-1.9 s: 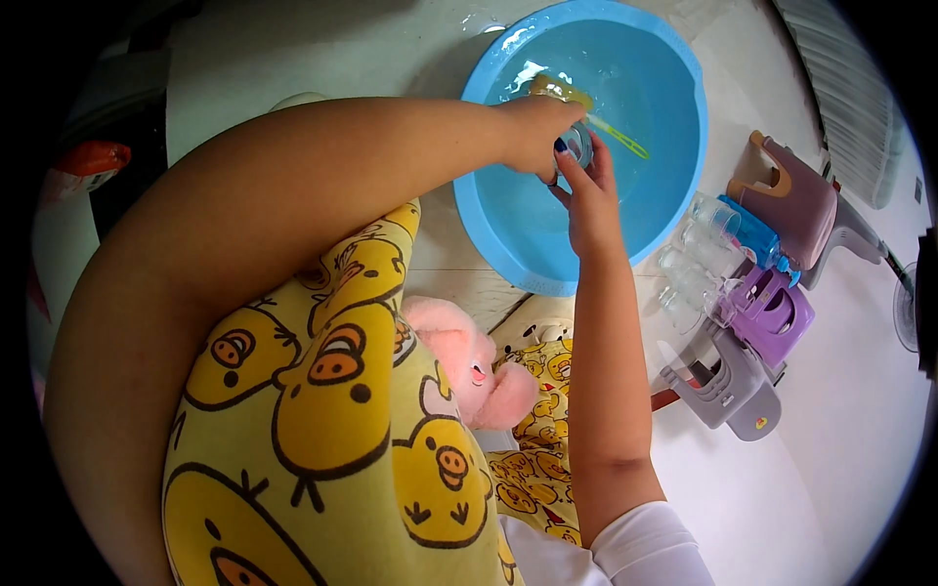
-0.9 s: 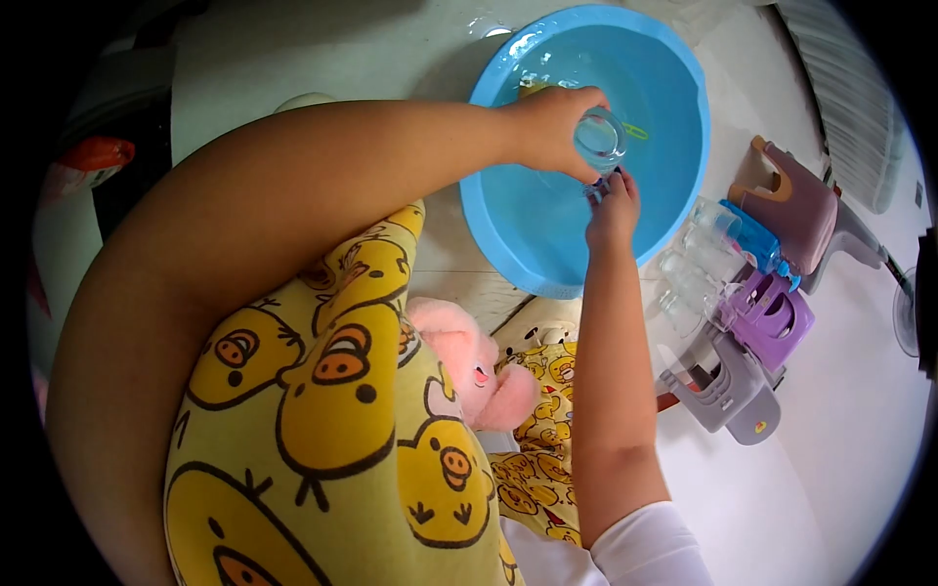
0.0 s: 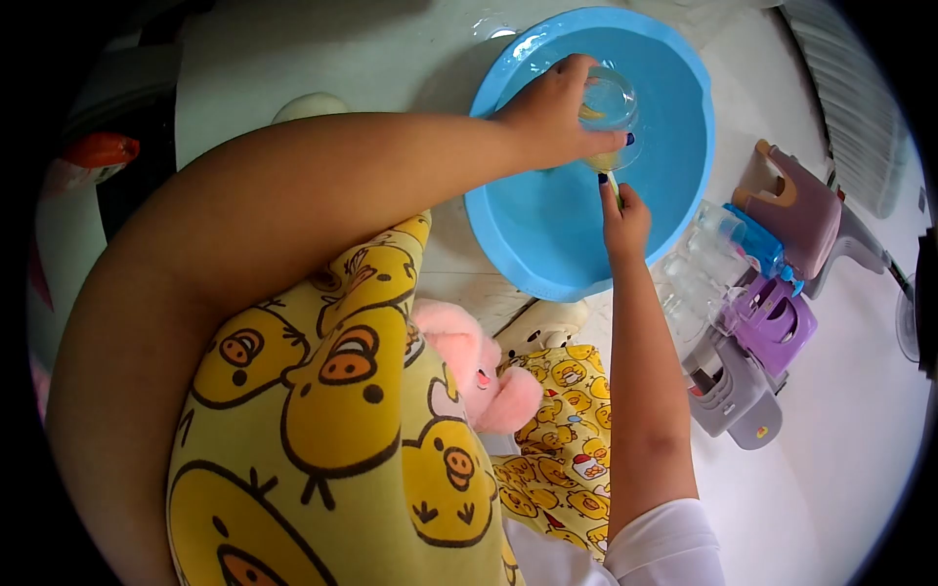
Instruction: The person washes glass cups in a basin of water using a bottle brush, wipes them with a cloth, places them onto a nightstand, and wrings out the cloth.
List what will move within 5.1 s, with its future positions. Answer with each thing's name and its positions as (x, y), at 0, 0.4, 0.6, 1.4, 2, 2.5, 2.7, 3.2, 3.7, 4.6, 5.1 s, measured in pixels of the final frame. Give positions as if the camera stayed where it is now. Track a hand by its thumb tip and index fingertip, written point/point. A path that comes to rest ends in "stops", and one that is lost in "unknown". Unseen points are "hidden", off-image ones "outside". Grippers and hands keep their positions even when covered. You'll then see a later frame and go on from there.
clear glass cup: (608, 113) (617, 109) (615, 122) (615, 129) (613, 132) (612, 121) (613, 122) (615, 145) stops
yellow sponge bottle brush: (607, 164) (630, 164) (625, 146) (618, 155) (609, 164) (621, 171) (574, 216) stops
left hand: (615, 143)/(598, 73) (623, 133)/(590, 60) (623, 142)/(595, 71) (622, 154)/(604, 83) (619, 162)/(604, 90) (617, 158)/(616, 84) (616, 161)/(616, 86) (622, 177)/(615, 97) (616, 181)/(614, 104) (615, 177)/(611, 101) (618, 175)/(609, 97)
right hand: (603, 182)/(612, 206) (632, 183)/(636, 203) (630, 174)/(633, 190) (623, 182)/(613, 198) (613, 187)/(613, 205) (637, 196)/(634, 199) (661, 183)/(641, 169) (719, 191)/(617, 117) (707, 179)/(617, 116) stops

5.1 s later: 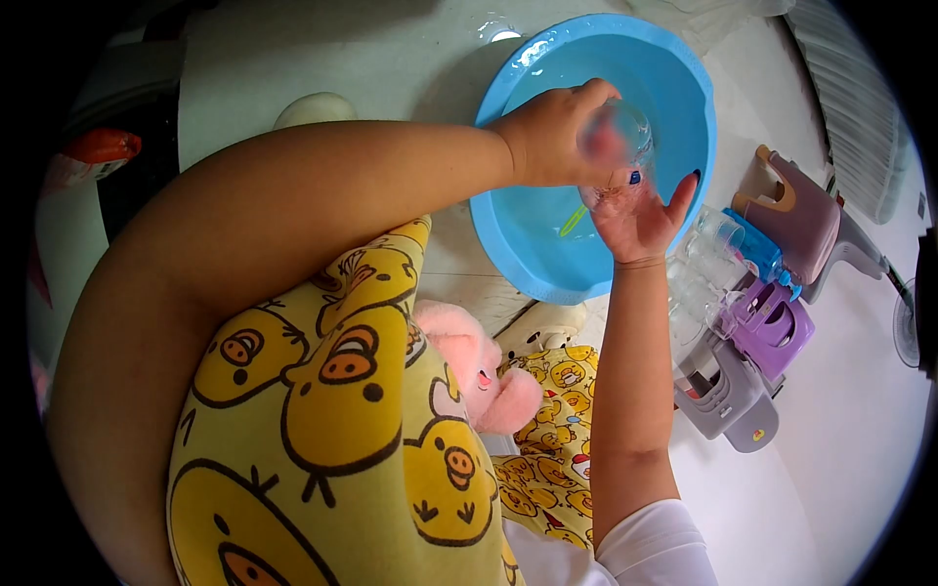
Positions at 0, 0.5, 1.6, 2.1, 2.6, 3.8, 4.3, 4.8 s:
clear glass cup: (616, 146) (616, 144) (562, 155) (565, 159) (578, 170) (606, 181) (684, 201) (639, 175)
left hand: (621, 181)/(614, 103) (621, 181)/(615, 103) (548, 176)/(554, 124) (544, 167)/(543, 143) (569, 161)/(555, 148) (591, 151)/(582, 150) (607, 125)/(573, 145) (608, 112)/(595, 142)
right hand: (704, 180)/(618, 126) (693, 172)/(620, 128) (573, 170)/(560, 167) (601, 165)/(596, 169) (555, 192)/(558, 191) (639, 199)/(611, 177) (711, 203)/(729, 199) (605, 187)/(714, 167)

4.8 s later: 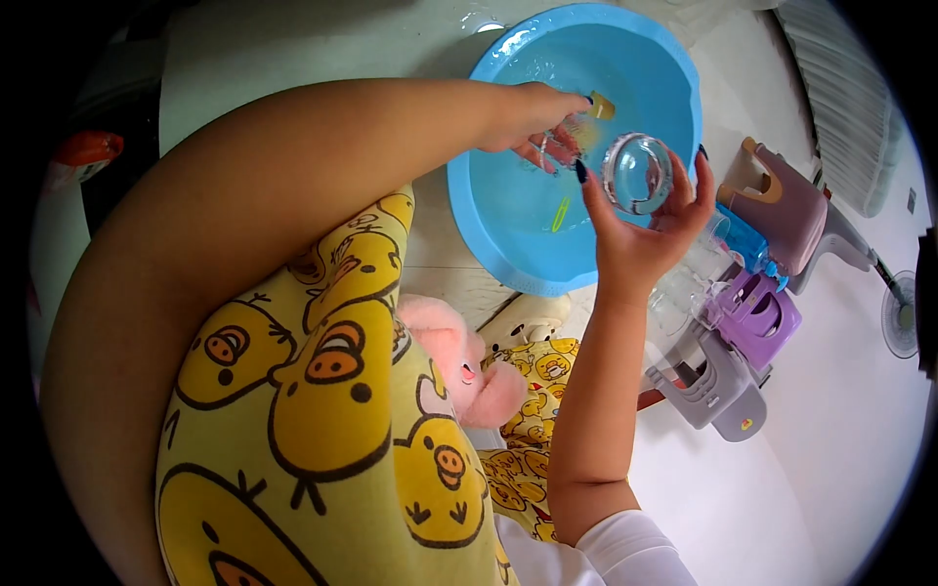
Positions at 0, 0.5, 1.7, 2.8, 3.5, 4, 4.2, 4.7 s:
clear glass cup: (623, 166) (587, 149) (571, 141) (544, 148) (596, 162) (633, 164) (616, 146) (604, 145)
yellow sponge bottle brush: (583, 155) (583, 155) (603, 162) (569, 156) stops
left hand: (592, 102)/(578, 132) (566, 106)/(565, 121) (543, 86)/(542, 112) (559, 95)/(543, 99) (569, 94)/(551, 101) (588, 75)/(571, 112) (591, 69)/(573, 104) (597, 78)/(585, 110)
right hand: (588, 176)/(699, 157) (583, 141)/(624, 123) (584, 194)/(565, 196) (524, 166)/(569, 132) (573, 179)/(623, 157) (603, 176)/(674, 151) (589, 162)/(656, 139) (691, 172)/(686, 149)

